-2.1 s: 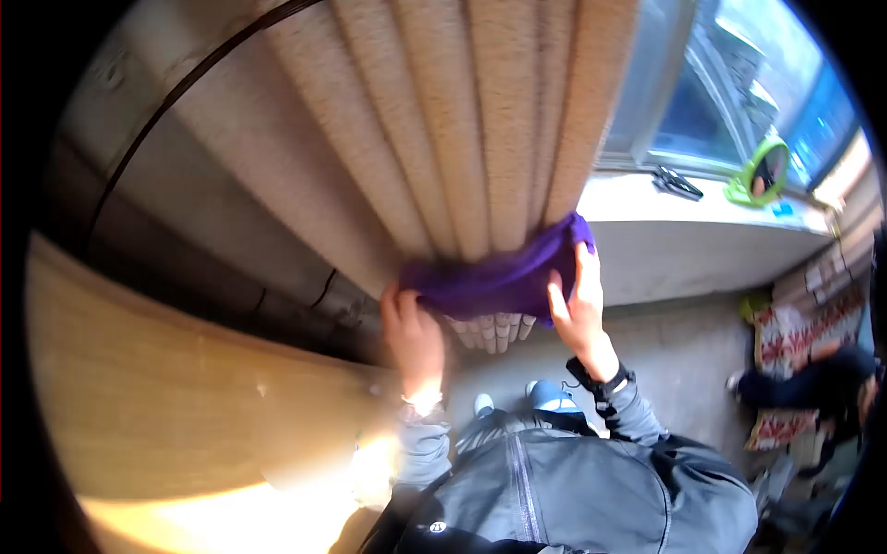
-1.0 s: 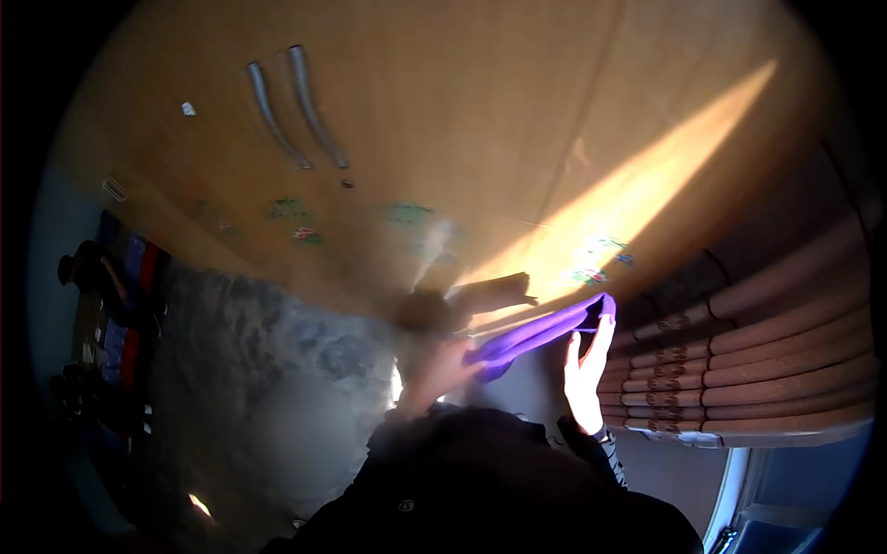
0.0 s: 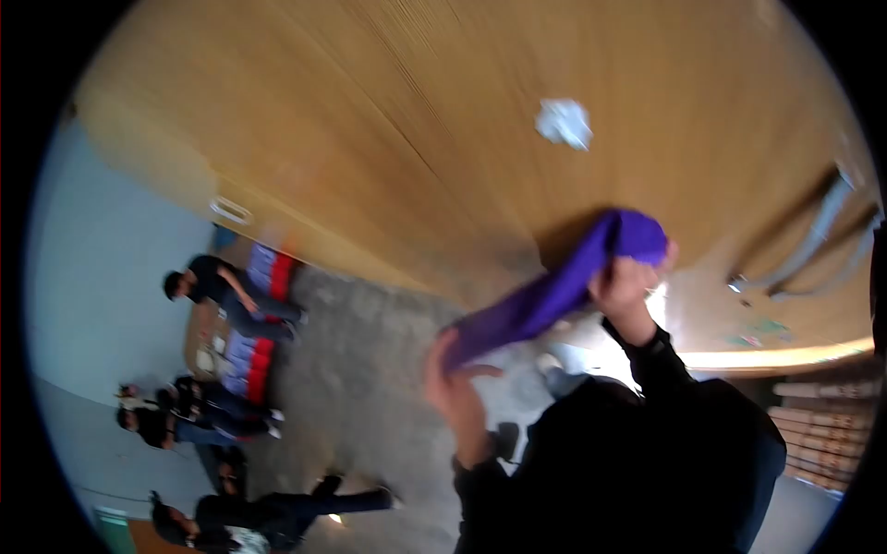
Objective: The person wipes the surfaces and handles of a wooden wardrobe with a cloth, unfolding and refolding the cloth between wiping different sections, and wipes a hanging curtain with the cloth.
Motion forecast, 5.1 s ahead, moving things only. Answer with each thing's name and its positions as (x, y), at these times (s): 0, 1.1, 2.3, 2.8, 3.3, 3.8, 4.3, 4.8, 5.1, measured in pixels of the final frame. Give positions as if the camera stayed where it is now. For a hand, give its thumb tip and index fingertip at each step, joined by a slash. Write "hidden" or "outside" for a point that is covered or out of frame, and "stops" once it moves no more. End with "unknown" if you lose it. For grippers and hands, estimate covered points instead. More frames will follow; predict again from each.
purple cloth: (557, 291) (433, 215) (700, 249) (581, 249) (363, 194) (331, 186) (475, 58) (663, 245) (578, 255)
left hand: (453, 358)/(452, 330) (404, 228)/(369, 202) (621, 252)/(581, 181) (544, 260)/(515, 197) (369, 226)/(303, 192) (344, 211)/(277, 194) (442, 133)/(319, 124) (640, 256)/(612, 197) (534, 282)/(512, 241)
right hand: (599, 260)/(612, 233) (455, 228)/(460, 194) (709, 274)/(779, 274) (654, 290)/(746, 288) (354, 198)/(370, 144) (307, 214)/(282, 186) (530, 93)/(563, 13) (708, 256)/(756, 252) (641, 262)/(695, 262)

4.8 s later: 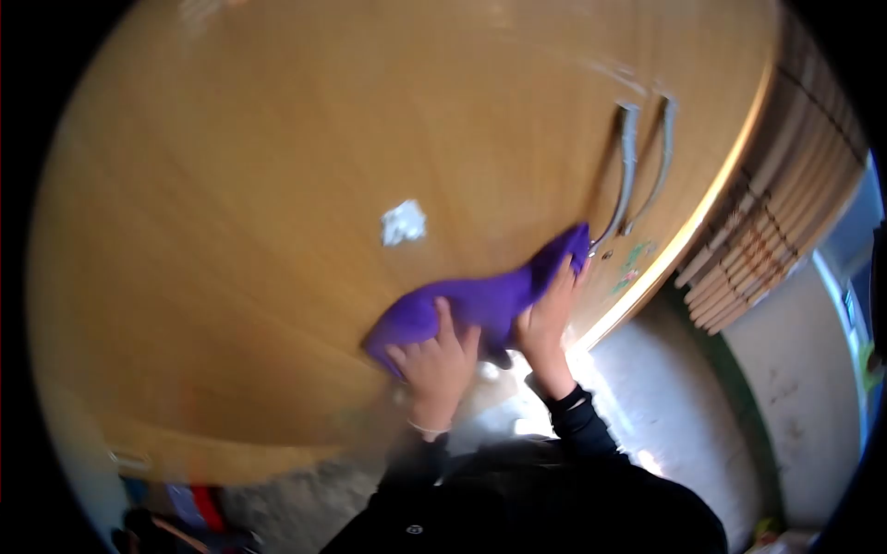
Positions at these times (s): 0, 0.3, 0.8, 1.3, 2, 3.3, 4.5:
purple cloth: (480, 302) (420, 356) (255, 432) (220, 463) (164, 427) (139, 443) (161, 404)
left hand: (468, 322)/(415, 296) (403, 397)/(363, 377) (274, 479)/(242, 460) (240, 509)/(215, 492) (174, 459)/(160, 444) (138, 464)/(124, 448) (158, 404)/(114, 386)
right hand: (522, 282)/(560, 245) (470, 328)/(514, 293) (266, 410)/(252, 383) (217, 433)/(217, 410) (167, 413)/(162, 399) (142, 442)/(138, 419) (221, 425)/(211, 400)

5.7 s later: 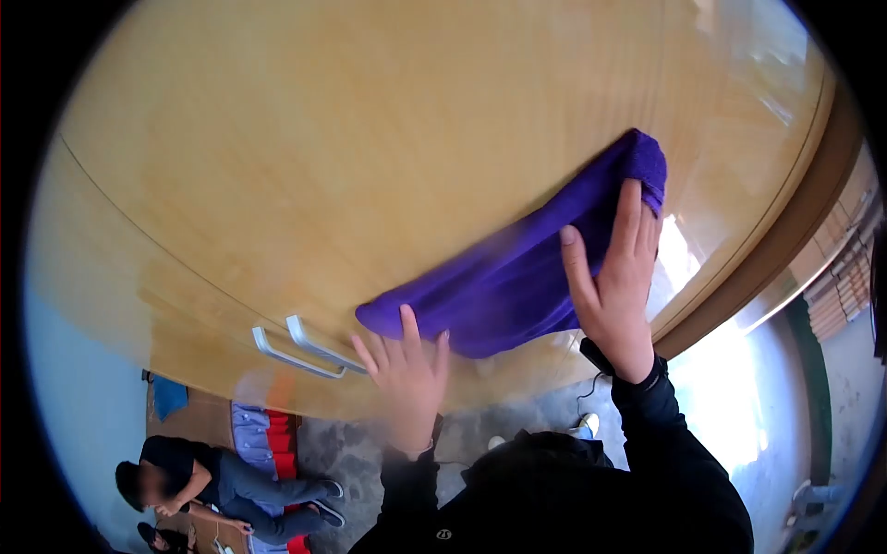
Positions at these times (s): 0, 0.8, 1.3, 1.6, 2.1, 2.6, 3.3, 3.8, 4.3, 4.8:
purple cloth: (524, 271) (304, 359) (443, 370) (594, 338) (672, 310) (581, 330) (538, 360) (552, 408) (598, 486) (597, 521)
left hand: (445, 337)/(400, 305) (267, 396)/(228, 375) (434, 369)/(368, 339) (583, 358)/(542, 323) (623, 363)/(600, 334) (538, 380)/(500, 361) (502, 380)/(468, 370) (490, 432)/(493, 414) (530, 479)/(530, 469) (515, 523)/(520, 513)
right hand: (572, 233)/(626, 173) (367, 355)/(340, 311) (527, 397)/(532, 363) (638, 359)/(653, 329) (701, 287)/(725, 262) (608, 325)/(631, 286) (555, 349)/(592, 322) (578, 418)/(592, 398) (662, 481)/(658, 476) (666, 516)/(664, 513)

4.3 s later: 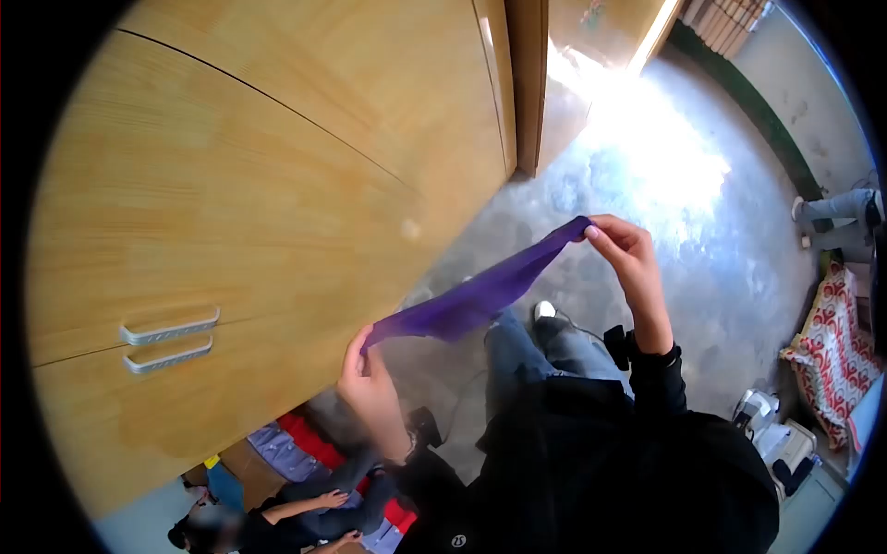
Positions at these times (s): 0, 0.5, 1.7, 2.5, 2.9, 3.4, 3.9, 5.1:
purple cloth: (474, 295) (492, 364) (414, 446) (386, 502) (413, 507) (490, 283) (439, 208) (306, 250)
left hand: (368, 340)/(362, 326) (368, 423)/(360, 405) (315, 467)/(310, 456) (323, 491)/(321, 486) (395, 487)/(391, 480) (466, 286)/(445, 263) (386, 205)/(381, 194) (255, 253)/(258, 238)
right hand: (589, 229)/(578, 225) (635, 292)/(630, 287) (571, 375)/(566, 357) (461, 492)/(452, 482) (391, 482)/(390, 479) (457, 269)/(463, 253) (470, 196)/(462, 189) (341, 258)/(338, 246)

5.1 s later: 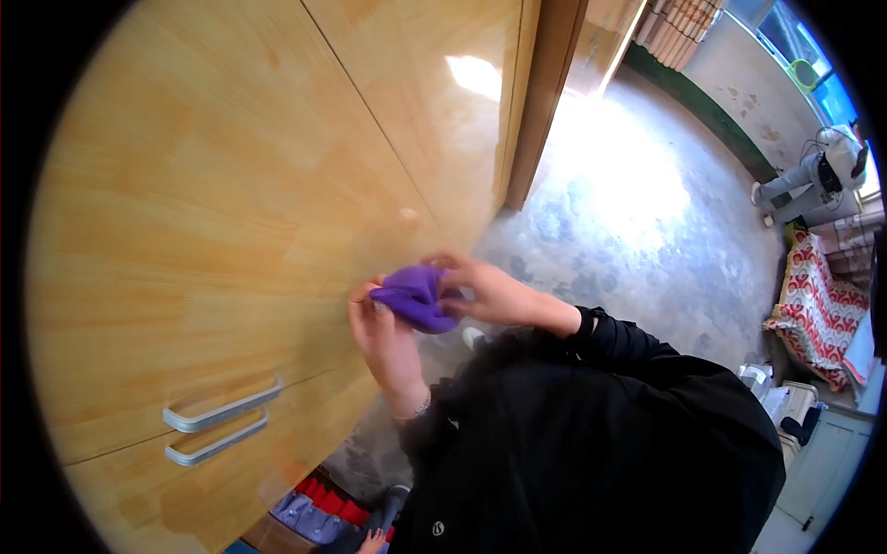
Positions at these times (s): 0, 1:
purple cloth: (419, 296) (468, 277)
left hand: (376, 301)/(370, 287) (418, 280)/(412, 271)
right hand: (446, 301)/(440, 291) (525, 246)/(503, 250)

